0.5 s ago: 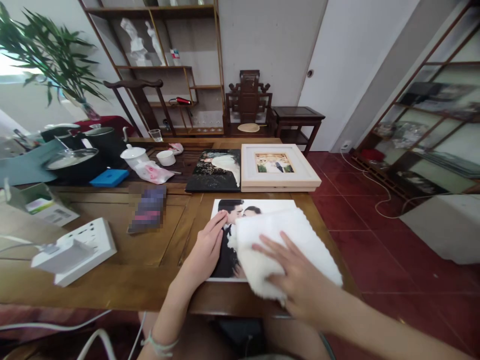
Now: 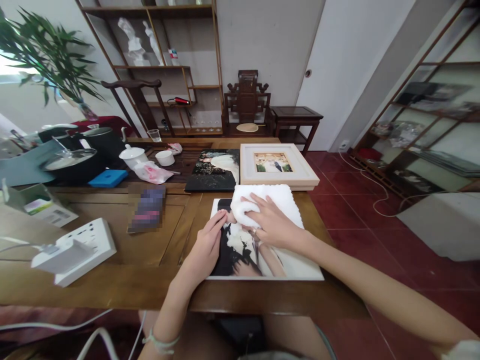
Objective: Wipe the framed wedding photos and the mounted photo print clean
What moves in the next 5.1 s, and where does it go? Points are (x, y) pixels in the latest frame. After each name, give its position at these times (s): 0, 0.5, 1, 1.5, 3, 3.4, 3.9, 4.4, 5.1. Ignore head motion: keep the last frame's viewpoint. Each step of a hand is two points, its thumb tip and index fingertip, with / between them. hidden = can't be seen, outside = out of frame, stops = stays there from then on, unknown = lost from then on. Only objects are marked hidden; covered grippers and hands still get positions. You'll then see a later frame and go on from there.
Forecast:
fluffy white cleaning cloth: (268, 207) (267, 269) (261, 240) (298, 262) (291, 276) (287, 209) (302, 283) (285, 206) (283, 223)
right hand: (256, 229)/(242, 219) (264, 321)/(247, 305) (250, 273)/(234, 260) (303, 306)/(273, 290) (297, 327)/(280, 322) (283, 228)/(269, 223) (298, 330)/(281, 327) (277, 221)/(266, 217) (279, 249)/(264, 241)

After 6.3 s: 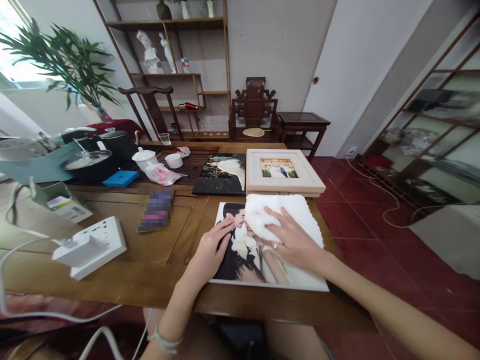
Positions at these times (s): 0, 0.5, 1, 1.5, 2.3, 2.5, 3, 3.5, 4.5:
fluffy white cleaning cloth: (282, 220) (273, 267) (278, 226) (274, 243) (277, 270) (294, 237) (264, 268) (302, 226) (303, 228)
right hand: (270, 242)/(260, 235) (274, 310)/(251, 296) (270, 251)/(254, 243) (275, 274)/(257, 264) (263, 316)/(251, 304) (276, 262)/(264, 250) (264, 324)/(245, 316) (296, 248)/(285, 237) (296, 250)/(285, 245)

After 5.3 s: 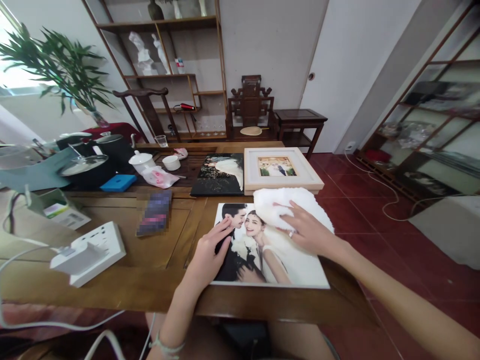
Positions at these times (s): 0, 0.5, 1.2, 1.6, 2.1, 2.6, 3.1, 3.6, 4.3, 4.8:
fluffy white cleaning cloth: (292, 212) (296, 274) (291, 272) (280, 222) (280, 282) (269, 211) (278, 263) (262, 252) (285, 222) (254, 209)
left hand: (230, 238)/(237, 228) (231, 238)/(237, 226) (230, 237)/(237, 228) (230, 237)/(236, 222) (229, 236)/(234, 220) (227, 236)/(235, 220) (227, 236)/(234, 220) (222, 232)/(229, 217) (233, 239)/(238, 227) (232, 238)/(238, 227)
right hand: (286, 229)/(274, 223) (300, 322)/(278, 314) (286, 321)/(270, 310) (269, 249)/(260, 240) (275, 338)/(261, 325) (253, 232)/(243, 225) (276, 304)/(252, 288) (250, 297)/(233, 283) (267, 236)/(261, 233) (237, 220)/(233, 221)

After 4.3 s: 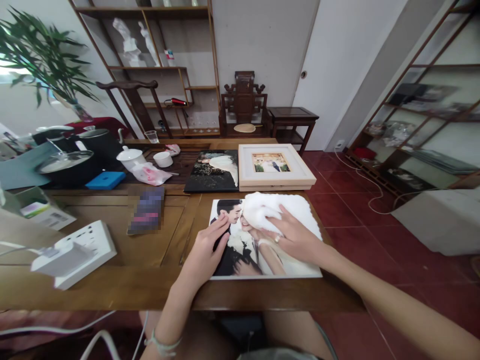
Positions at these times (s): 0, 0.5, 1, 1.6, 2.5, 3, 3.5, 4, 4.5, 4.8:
fluffy white cleaning cloth: (280, 216) (250, 205) (299, 245) (282, 207) (281, 211) (288, 284) (270, 207) (277, 269) (268, 217) (275, 275)
right hand: (263, 230)/(257, 228) (232, 216)/(228, 217) (291, 274)/(276, 269) (275, 224)/(265, 219) (271, 232)/(263, 225) (284, 332)/(272, 328) (259, 226)/(248, 220) (275, 310)/(253, 303) (261, 244)/(245, 236) (271, 334)/(253, 317)

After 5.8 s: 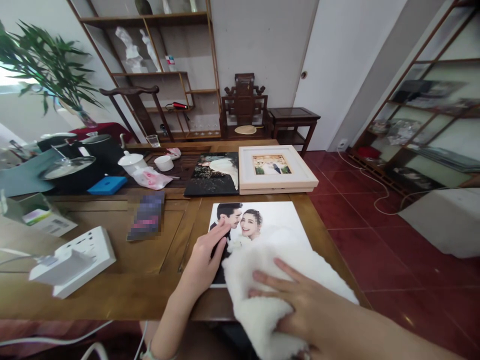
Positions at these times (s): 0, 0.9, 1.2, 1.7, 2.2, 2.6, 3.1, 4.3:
fluffy white cleaning cloth: (282, 286) (245, 207) (293, 212) (292, 269) (287, 214) (296, 288) (281, 209) (281, 260)
right hand: (294, 342)/(257, 334) (236, 227)/(226, 222) (288, 227)/(275, 218) (303, 319)/(280, 313) (289, 238)/(270, 233) (305, 343)/(283, 342) (279, 232)/(262, 225) (275, 308)/(264, 299)

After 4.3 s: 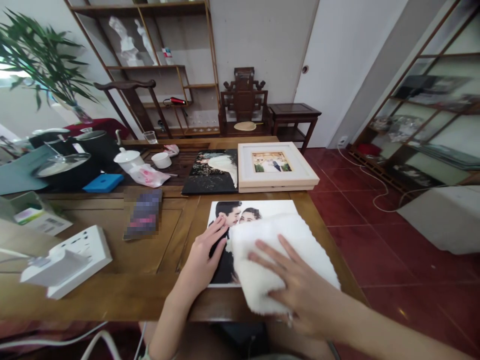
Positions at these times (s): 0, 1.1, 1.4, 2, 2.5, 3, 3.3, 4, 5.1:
fluffy white cleaning cloth: (280, 260) (275, 263) (271, 209) (279, 250) (256, 268) (292, 222) (236, 208) (300, 225) (291, 245)
left hand: (227, 239)/(233, 224) (223, 238)/(230, 223) (223, 238)/(231, 224) (223, 238)/(229, 223) (215, 237)/(224, 219) (225, 240)/(231, 226) stops
right hand: (274, 310)/(263, 300) (262, 315)/(255, 300) (256, 231)/(246, 224) (271, 283)/(254, 271) (257, 322)/(238, 307) (277, 240)/(270, 234) (216, 220)/(212, 214) (284, 241)/(277, 237) (284, 278)/(270, 273)

